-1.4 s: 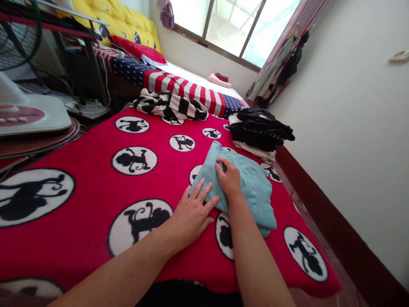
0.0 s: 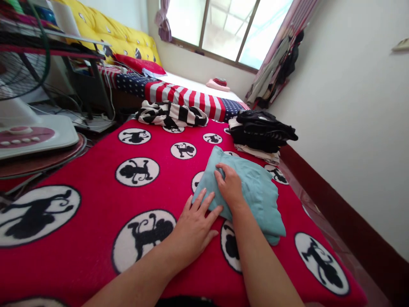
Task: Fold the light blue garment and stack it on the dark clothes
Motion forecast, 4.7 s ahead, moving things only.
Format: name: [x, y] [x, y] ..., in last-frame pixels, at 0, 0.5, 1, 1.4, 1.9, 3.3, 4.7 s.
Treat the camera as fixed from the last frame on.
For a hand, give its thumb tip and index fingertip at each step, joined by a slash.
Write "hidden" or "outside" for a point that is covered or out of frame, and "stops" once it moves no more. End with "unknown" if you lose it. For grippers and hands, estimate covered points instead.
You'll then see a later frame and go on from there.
light blue folded garment: [247, 191] [247, 191] [247, 191] [247, 191] [247, 191] [238, 189] [247, 76]
left hand: [218, 230]/[223, 207] [215, 226]/[223, 206] [215, 175]/[215, 166] [214, 177]/[213, 164] [213, 177]/[211, 163] [209, 166]/[210, 158] [193, 159]/[188, 157]
right hand: [217, 171]/[214, 166] [217, 171]/[214, 166] [220, 172]/[218, 165] [233, 176]/[246, 171] [239, 166]/[247, 160] [228, 170]/[230, 169] [284, 51]/[281, 58]

